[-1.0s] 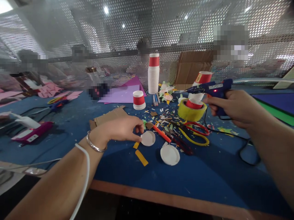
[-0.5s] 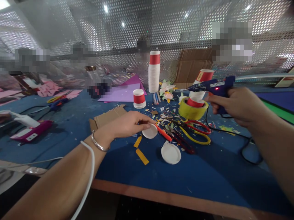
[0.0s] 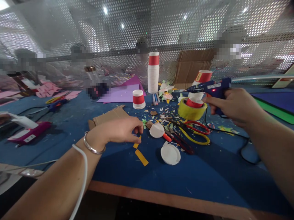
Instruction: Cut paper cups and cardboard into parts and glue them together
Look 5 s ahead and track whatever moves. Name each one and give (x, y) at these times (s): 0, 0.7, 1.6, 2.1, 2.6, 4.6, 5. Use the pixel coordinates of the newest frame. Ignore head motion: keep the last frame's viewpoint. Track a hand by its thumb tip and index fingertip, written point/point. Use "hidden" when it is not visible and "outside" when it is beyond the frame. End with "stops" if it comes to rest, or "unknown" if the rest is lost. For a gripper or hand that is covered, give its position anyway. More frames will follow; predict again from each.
blue hot glue gun: (216, 90) (214, 88) (210, 90) (201, 96) (192, 104) (189, 106) (212, 90)
yellow paper strip with pointed end: (137, 144) (155, 133) (157, 145) stops
small brown cardboard piece: (154, 113) hidden (152, 108) (148, 110) (149, 111) (151, 113) (149, 108)
left hand: (139, 140)/(140, 135) (162, 130)/(161, 129) (155, 112)/(154, 110) (150, 113)/(151, 107) (150, 113)/(150, 108) (154, 119)/(154, 110) (154, 111)/(150, 104)
right hand: (202, 100)/(212, 110) (197, 99)/(212, 110) (198, 100)/(211, 111) (191, 108)/(205, 117) (184, 114)/(199, 120) (184, 116)/(196, 122) (198, 102)/(213, 116)

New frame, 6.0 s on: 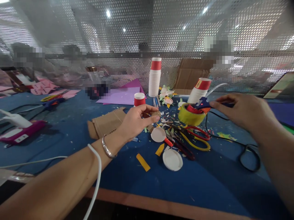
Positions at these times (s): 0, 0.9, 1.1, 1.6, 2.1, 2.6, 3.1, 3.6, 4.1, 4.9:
yellow paper strip with pointed end: (160, 150) (160, 151) (159, 152) (160, 151) (158, 151) (157, 153) (157, 151) (165, 127) stops
small brown cardboard piece: (156, 114) (155, 114) (155, 114) (155, 114) (156, 115) (156, 115) (156, 116) (157, 121) stops
left hand: (161, 118)/(159, 112) (160, 120)/(158, 111) (160, 120)/(158, 111) (160, 120)/(158, 111) (161, 121)/(160, 113) (161, 121)/(160, 113) (160, 121)/(159, 113) (162, 129)/(162, 120) (165, 128)/(163, 121) (165, 127)/(163, 122)
right hand: (211, 105)/(216, 105) (164, 148)/(161, 147) (162, 148)/(161, 147) (168, 149)/(164, 147) (166, 150)/(164, 151) (163, 151)/(164, 151) (164, 151)/(164, 154) (168, 127)/(172, 128) stops

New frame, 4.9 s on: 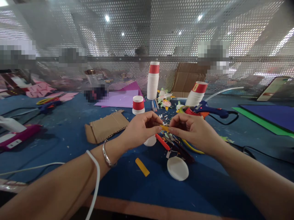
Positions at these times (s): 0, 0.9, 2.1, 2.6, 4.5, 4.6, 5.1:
yellow paper strip with pointed end: (165, 128) (164, 128) (166, 128) (162, 131) (153, 125) (153, 124) (156, 131)
yellow paper strip: (142, 167) (142, 167) (142, 167) (142, 167) (147, 159) (150, 162) (150, 162)
small brown cardboard piece: (158, 125) (159, 124) (162, 124) (161, 122) (157, 116) (158, 116) (164, 126)
left hand: (165, 130)/(162, 125) (166, 128)/(161, 123) (167, 126)/(164, 122) (165, 125)/(165, 122) (156, 119)/(157, 115) (157, 119)/(157, 116) (166, 124)/(165, 126)
right hand: (167, 129)/(172, 130) (166, 129)/(169, 134) (166, 129)/(171, 135) (167, 126)/(170, 132) (150, 171)/(147, 169) (158, 151)/(152, 148) (171, 129)/(167, 124)

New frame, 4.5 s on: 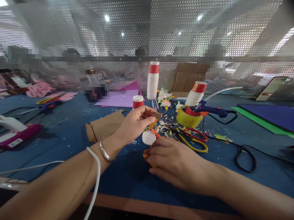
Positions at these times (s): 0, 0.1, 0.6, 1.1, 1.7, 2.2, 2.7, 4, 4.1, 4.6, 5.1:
blue hot glue gun: (206, 109) (206, 109) (206, 109) (206, 109) (203, 107) (214, 97) (232, 78) (194, 107) (191, 109) stops
yellow paper strip with pointed end: (153, 124) (153, 124) (156, 130) hidden hidden hidden hidden hidden hidden hidden hidden
small brown cardboard piece: (157, 116) (157, 115) (164, 125) (163, 128) (159, 123) (159, 120) (157, 119) (154, 119) stops
left hand: (156, 118)/(157, 114) (157, 118)/(157, 115) (166, 123)/(165, 125) (167, 130)/(164, 123) (162, 123)/(158, 119) (160, 122)/(158, 118) (157, 121)/(154, 117) stops
right hand: (150, 169)/(147, 167) (158, 149)/(152, 147) (170, 127)/(167, 123) (169, 130)/(167, 132) (205, 106)/(208, 106) (214, 103)/(218, 102) (232, 86)/(242, 86) unknown

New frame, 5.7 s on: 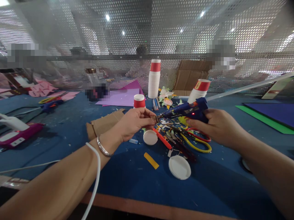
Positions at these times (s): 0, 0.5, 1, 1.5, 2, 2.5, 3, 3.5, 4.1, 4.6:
blue hot glue gun: (193, 110) (193, 110) (193, 111) (194, 110) (209, 98) (215, 101) (209, 103) (208, 101) (204, 105) (207, 106)
small brown cardboard piece: (156, 120) (156, 120) (156, 120) (156, 119) (155, 111) (156, 113) (157, 115) stops
left hand: (158, 121)/(156, 117) (158, 121)/(156, 117) (158, 121)/(155, 117) (158, 120)/(155, 117) (156, 115)/(153, 111) (156, 116)/(154, 112) (157, 117)/(155, 114) stops
right hand: (187, 120)/(201, 127) (187, 120)/(202, 126) (187, 120)/(203, 127) (189, 119)/(201, 125) (200, 108)/(216, 114) (210, 108)/(219, 109) (209, 107)/(214, 104) (211, 104)/(211, 99) (207, 106)/(208, 102) (155, 158)/(149, 151)

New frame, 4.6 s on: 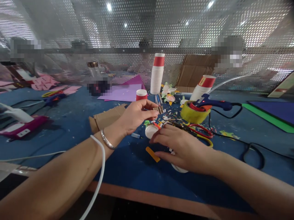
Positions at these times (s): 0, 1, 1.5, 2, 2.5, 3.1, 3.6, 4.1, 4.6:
yellow paper strip: (153, 154) (160, 166) (159, 165) (160, 165) (159, 165) (173, 122) (171, 120) stops
small brown cardboard piece: (160, 110) (160, 110) (159, 109) (159, 111) (159, 110) (160, 115) (164, 119) stops
left hand: (160, 113)/(158, 108) (160, 113)/(158, 109) (158, 112)/(157, 107) (158, 113)/(157, 108) (159, 113)/(157, 108) (160, 119)/(161, 112) (166, 125)/(167, 119) (173, 126)/(168, 122) (171, 123)/(166, 122)
right hand: (156, 151)/(150, 145) (153, 158)/(155, 153) (156, 165)/(157, 154) (158, 167)/(157, 156) (158, 168)/(158, 158) (174, 120)/(175, 121) (171, 118)/(175, 118) stops

